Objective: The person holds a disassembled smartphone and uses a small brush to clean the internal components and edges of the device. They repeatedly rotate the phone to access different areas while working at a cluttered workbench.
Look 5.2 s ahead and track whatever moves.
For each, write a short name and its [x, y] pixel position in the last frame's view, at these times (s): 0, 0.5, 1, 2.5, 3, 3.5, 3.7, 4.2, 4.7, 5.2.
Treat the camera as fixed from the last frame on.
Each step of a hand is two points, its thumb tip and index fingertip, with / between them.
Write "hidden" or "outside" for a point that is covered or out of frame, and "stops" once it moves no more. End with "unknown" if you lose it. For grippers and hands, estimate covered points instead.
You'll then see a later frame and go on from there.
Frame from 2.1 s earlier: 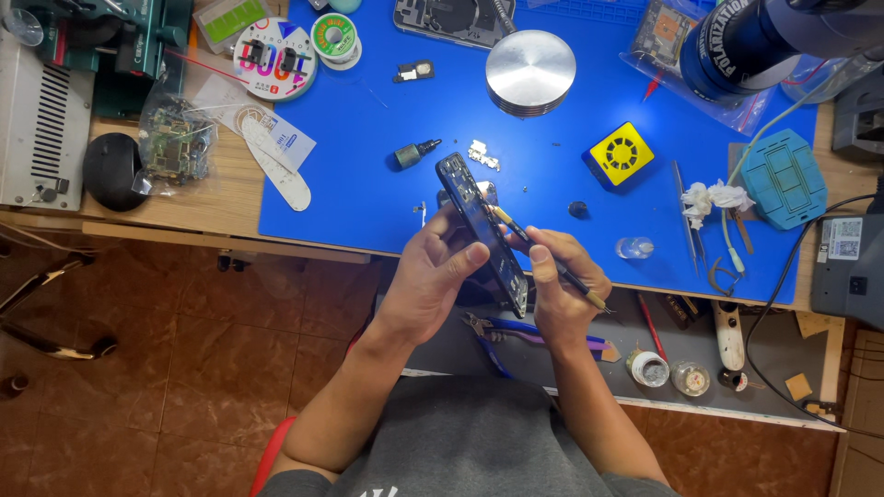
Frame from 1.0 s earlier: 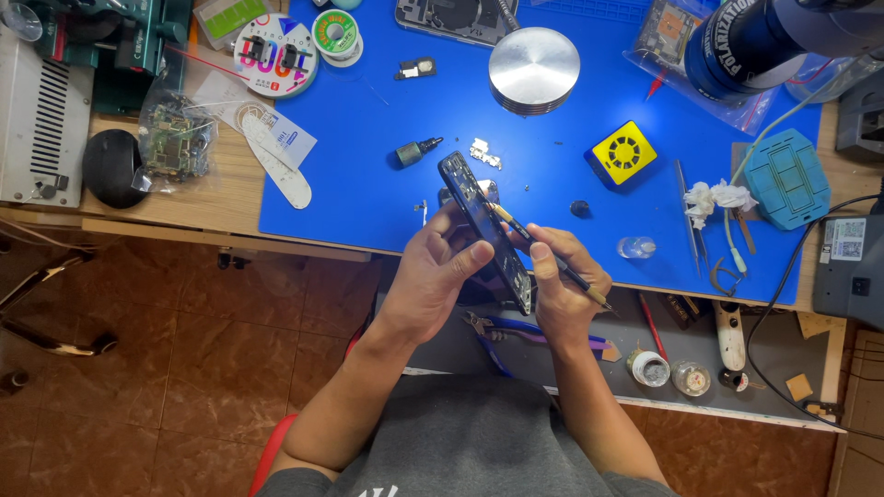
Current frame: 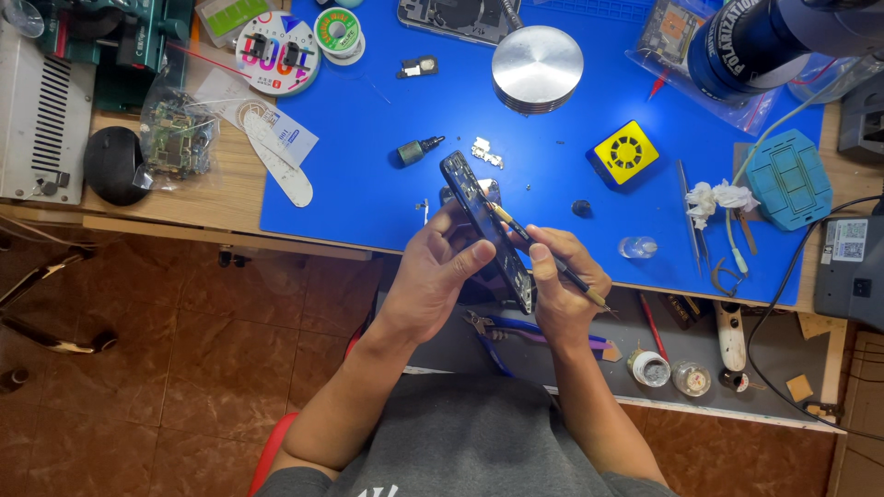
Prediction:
disassembled black smartphone frame: [488, 232] [487, 232] [487, 233] [482, 243] [475, 237] [449, 218] [456, 220] [474, 229] [471, 231] [486, 241]
thin black and gold double-ended brush tool: [551, 260] [550, 260] [550, 260] [568, 267] [577, 264] [577, 264] [577, 264] [577, 264] [577, 264] hidden
yellow and blue UV lamp box: [624, 153] [624, 153] [624, 153] [624, 153] [624, 153] [624, 153] [625, 150] [574, 210] [525, 205] [503, 212]
left hand: [495, 246]/[487, 196] [496, 247]/[486, 197] [495, 248]/[486, 197] [484, 249]/[491, 213] [480, 240]/[478, 205] [447, 221]/[454, 197] [456, 225]/[460, 201] [480, 234]/[481, 210] [478, 237]/[477, 207] [495, 246]/[497, 210]
right hand: [539, 245]/[535, 229] [538, 245]/[534, 231] [541, 244]/[536, 231] [550, 273]/[567, 262] [649, 250]/[646, 251] [618, 181]/[653, 125] [601, 170]/[634, 126] [584, 217]/[571, 165] [535, 201]/[523, 165] [509, 209]/[508, 168]

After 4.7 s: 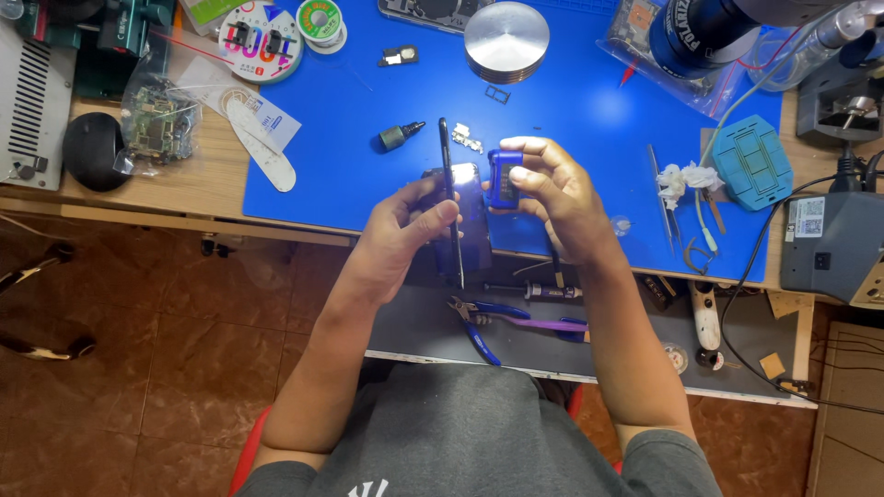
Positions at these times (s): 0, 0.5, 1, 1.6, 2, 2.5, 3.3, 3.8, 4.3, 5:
disassembled black smartphone frame: [452, 203] [466, 211] [474, 214] [477, 216] [479, 216] [480, 219] [484, 225] stops
yellow and blue UV lamp box: [504, 179] [484, 188] [489, 187] [491, 187] [493, 186] [493, 185] [497, 187] stops
left hand: [458, 205]/[458, 181] [474, 212]/[477, 182] [478, 216]/[479, 176] [480, 217]/[478, 169] [481, 218]/[480, 165] [483, 225]/[478, 169] [488, 244]/[470, 182] stops
right hand: [512, 173]/[502, 142] [488, 182]/[487, 146] [502, 177]/[495, 143] [503, 178]/[500, 141] [507, 178]/[500, 142] [504, 184]/[499, 142] [500, 192]/[497, 145] stops

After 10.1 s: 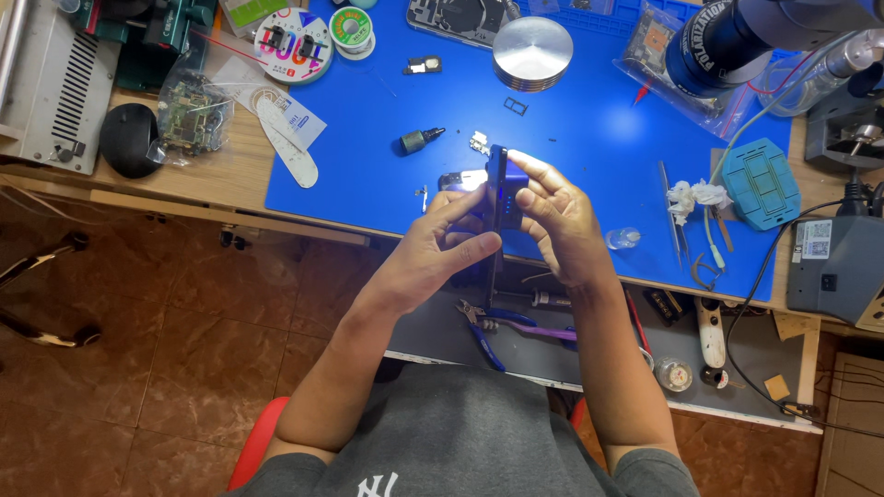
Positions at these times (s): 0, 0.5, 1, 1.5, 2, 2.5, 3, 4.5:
disassembled black smartphone frame: [495, 225] [498, 227] [419, 201] [382, 194] [364, 195] [362, 193] [358, 183] [378, 144]
thin black and gold double-ended brush tool: hidden hidden [562, 240] [562, 240] [562, 240] [562, 240] [562, 240] [501, 156]
yellow and blue UV lamp box: [511, 195] [515, 196] [614, 165] [622, 153] stops
left hand: [502, 244]/[492, 180] [503, 252]/[492, 184] [410, 204]/[434, 176] [374, 196]/[396, 165] [354, 200]/[374, 163] [351, 196]/[372, 160] [352, 187]/[366, 152] [372, 142]/[393, 114]
right hand: [517, 192]/[510, 152] [523, 195]/[517, 153] [598, 171]/[631, 123] [604, 163]/[638, 124] [438, 161]/[422, 126] [417, 126]/[414, 131] [570, 215]/[569, 197] [472, 140]/[468, 129]

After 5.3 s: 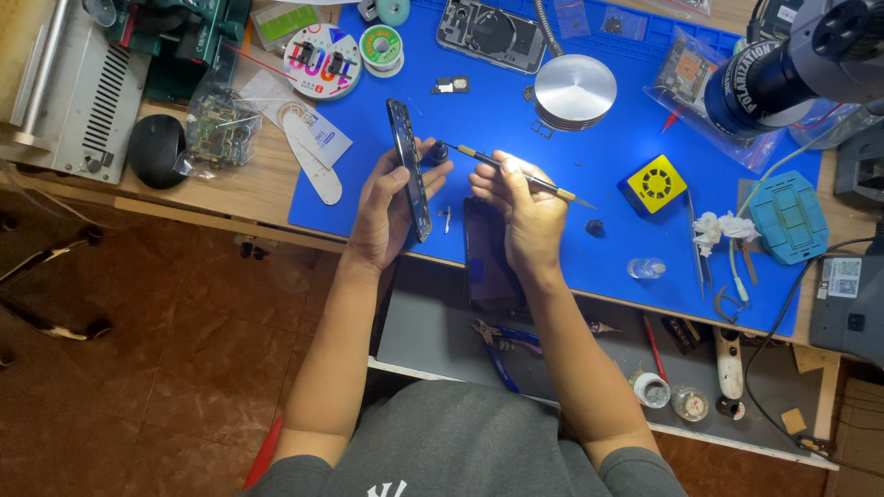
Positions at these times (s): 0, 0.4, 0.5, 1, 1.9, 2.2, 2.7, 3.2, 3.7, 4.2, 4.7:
disassembled black smartphone frame: [409, 170] [387, 182] [402, 202] [500, 271] [515, 272] [513, 267] stops
thin black and gold double-ended brush tool: [519, 174] [556, 197] [576, 213] [626, 292] [619, 280] [611, 274] [604, 273] [601, 272] [598, 276] stops
left hand: [405, 171]/[421, 140] [386, 184]/[394, 149] [400, 205]/[408, 166] [499, 281]/[504, 234] [518, 279]/[513, 223] [517, 272]/[514, 221] [516, 272]/[511, 218] stops
right hand: [506, 162]/[496, 154] [554, 192]/[538, 180] [565, 206]/[553, 196] [561, 262]/[563, 246] [546, 263]/[553, 257] [550, 259]/[555, 251] [546, 259]/[552, 250] [543, 260]/[552, 250] [541, 262]/[549, 253] stops

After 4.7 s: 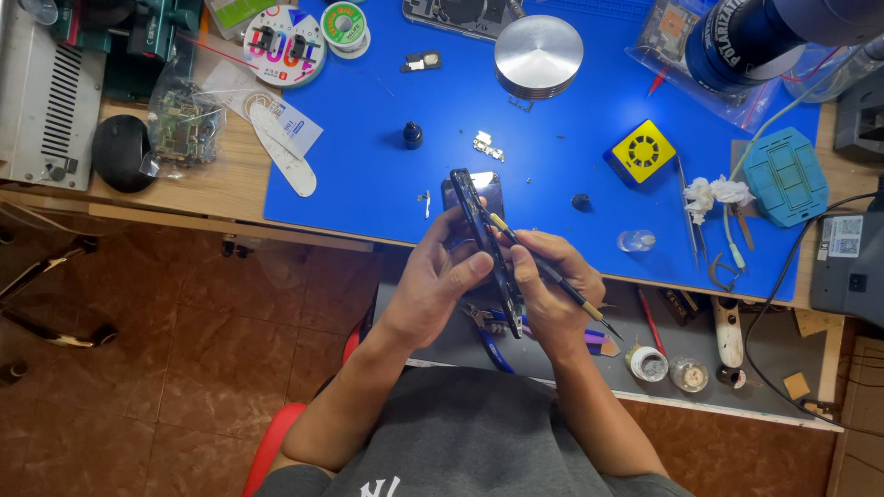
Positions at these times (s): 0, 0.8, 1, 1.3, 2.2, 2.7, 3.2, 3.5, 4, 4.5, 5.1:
disassembled black smartphone frame: [486, 253] [486, 253] [485, 253] [474, 251] [398, 215] [375, 168] [386, 165] [387, 165] [425, 205] [475, 235] [481, 239]
thin black and gold double-ended brush tool: [547, 266] [547, 267] [549, 267] [578, 275] [533, 208] [494, 153] [494, 151] [496, 150] [556, 216] [554, 256] [545, 253]
left hand: [489, 262]/[483, 202] [487, 262]/[480, 202] [486, 261]/[481, 203] [457, 250]/[487, 209] [393, 219]/[400, 181] [370, 171]/[371, 132] [382, 166]/[383, 129] [383, 167]/[381, 130] [424, 219]/[424, 160] [478, 246]/[470, 188] [485, 252]/[474, 184]
right hand: [518, 245]/[525, 236] [517, 245]/[524, 236] [523, 246]/[530, 237] [551, 249]/[557, 240] [497, 188]/[504, 179] [461, 139]/[464, 131] [460, 138]/[463, 132] [461, 136]/[463, 131] [532, 199]/[533, 193] [520, 237]/[532, 229] [513, 234]/[526, 225]

